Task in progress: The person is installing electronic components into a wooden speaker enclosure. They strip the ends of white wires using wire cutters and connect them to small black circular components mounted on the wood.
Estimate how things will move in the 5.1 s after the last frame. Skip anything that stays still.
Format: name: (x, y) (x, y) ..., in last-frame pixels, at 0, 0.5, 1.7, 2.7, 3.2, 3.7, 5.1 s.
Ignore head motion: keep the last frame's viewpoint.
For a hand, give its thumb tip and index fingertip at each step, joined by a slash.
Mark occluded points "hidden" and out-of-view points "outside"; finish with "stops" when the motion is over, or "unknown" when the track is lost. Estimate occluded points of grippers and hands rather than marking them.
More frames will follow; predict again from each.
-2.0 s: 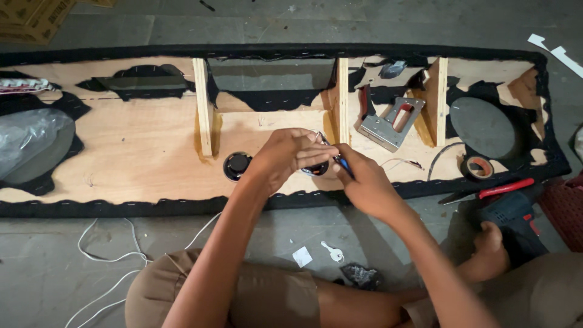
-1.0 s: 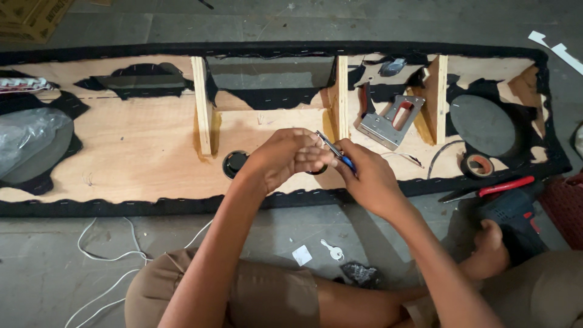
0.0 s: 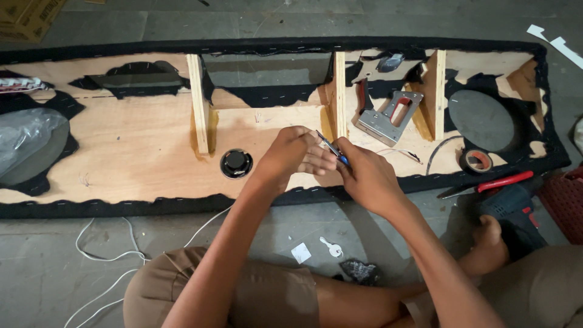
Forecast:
blue-handled wire cutters: (337, 152) (353, 149) (337, 158) (338, 153) (333, 156) (331, 160) (328, 161)
long white wire: (208, 222) (216, 218) (207, 218) (225, 210) stops
left hand: (311, 133)/(320, 142) (331, 127)/(331, 134) (319, 130)/(323, 139) (320, 131)/(325, 139) (310, 131)/(312, 140) (310, 133)/(316, 143) (312, 140)/(319, 148)
right hand: (340, 165)/(338, 150) (336, 151)/(333, 150) (329, 162)/(326, 155) (331, 161)/(336, 147) (324, 158)/(326, 153) (321, 159)/(318, 157) (325, 169)/(321, 158)

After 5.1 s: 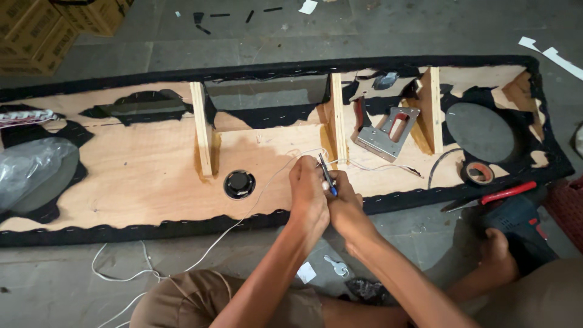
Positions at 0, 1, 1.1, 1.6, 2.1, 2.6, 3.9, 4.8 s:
blue-handled wire cutters: (329, 180) (333, 178) (333, 178) (335, 181) (331, 190) (340, 188) (304, 244) (304, 244)
long white wire: (228, 231) (226, 233) (226, 233) (224, 235) (219, 237) (206, 253) (205, 261) (150, 275)
short white wire: (372, 169) (372, 169) (372, 169) (372, 169) (372, 169) (372, 169) (372, 169) (310, 157)
left hand: (311, 161)/(318, 169) (314, 160)/(320, 168) (314, 161)/(320, 168) (310, 156)/(315, 164) (303, 146)/(302, 152) (253, 142)/(253, 140) (242, 136)/(240, 137) (272, 136)/(264, 146)
right hand: (325, 189)/(321, 179) (326, 191)/(321, 182) (327, 194)/(321, 180) (326, 188)/(323, 174) (332, 204)/(317, 189) (337, 201)/(327, 187) (306, 132)/(301, 128) (270, 129)/(269, 132)

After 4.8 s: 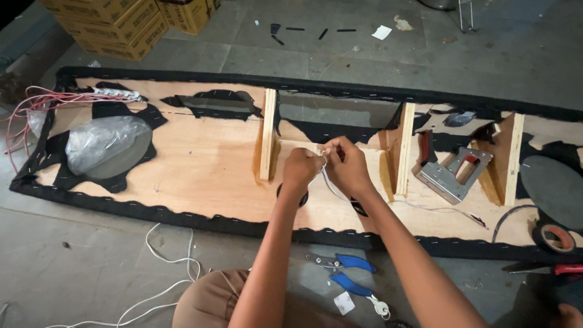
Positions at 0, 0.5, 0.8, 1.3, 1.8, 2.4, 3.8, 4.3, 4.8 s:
short white wire: (401, 201) (390, 198) (391, 198) (388, 200) stops
left hand: (326, 154)/(316, 163) (311, 152)/(312, 148) (311, 150)/(313, 147) (308, 151)/(312, 147) (310, 152)/(312, 149) (315, 152)/(315, 150) (312, 152)/(311, 150) stops

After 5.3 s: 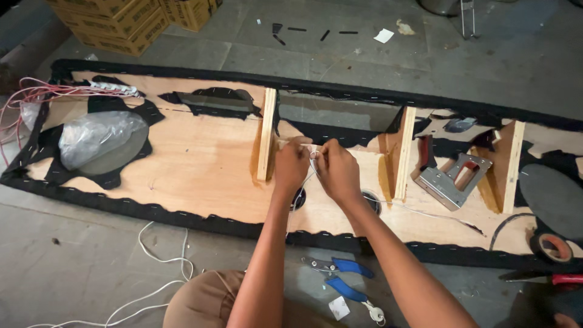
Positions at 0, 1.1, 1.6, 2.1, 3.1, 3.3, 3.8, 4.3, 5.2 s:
left hand: (305, 147)/(309, 142) (313, 150)/(312, 151) (319, 154)/(317, 150) (313, 153)/(314, 148) (315, 153)/(315, 152) (316, 154)/(315, 152) (317, 153)/(316, 152) (313, 155)/(309, 154) (311, 152)/(313, 147)

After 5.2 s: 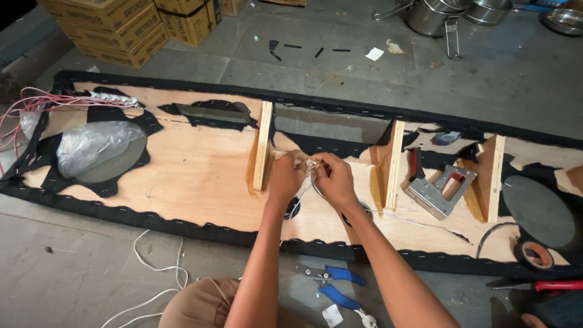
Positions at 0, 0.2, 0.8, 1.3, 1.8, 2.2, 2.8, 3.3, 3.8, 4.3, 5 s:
left hand: (305, 162)/(307, 157) (305, 163)/(309, 157) (311, 163)/(305, 160) (314, 168)/(313, 168) (308, 160)/(308, 160) (310, 162)/(308, 160) (311, 164)/(311, 158) (312, 165)/(306, 163) (306, 167)/(306, 165) (314, 164)/(303, 165) (315, 165)/(308, 163)

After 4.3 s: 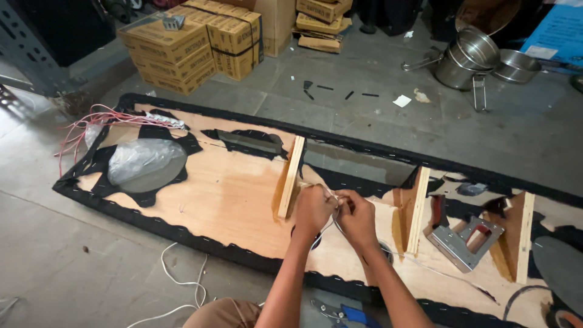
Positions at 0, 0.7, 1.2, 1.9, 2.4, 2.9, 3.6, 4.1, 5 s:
right hand: (341, 199)/(338, 194) (342, 199)/(338, 197) (342, 198)/(340, 198) (347, 201)/(349, 190) (345, 200)/(345, 191) (343, 199)/(345, 190) (338, 201)/(336, 197) (340, 201)/(338, 198) (347, 197)/(341, 195)

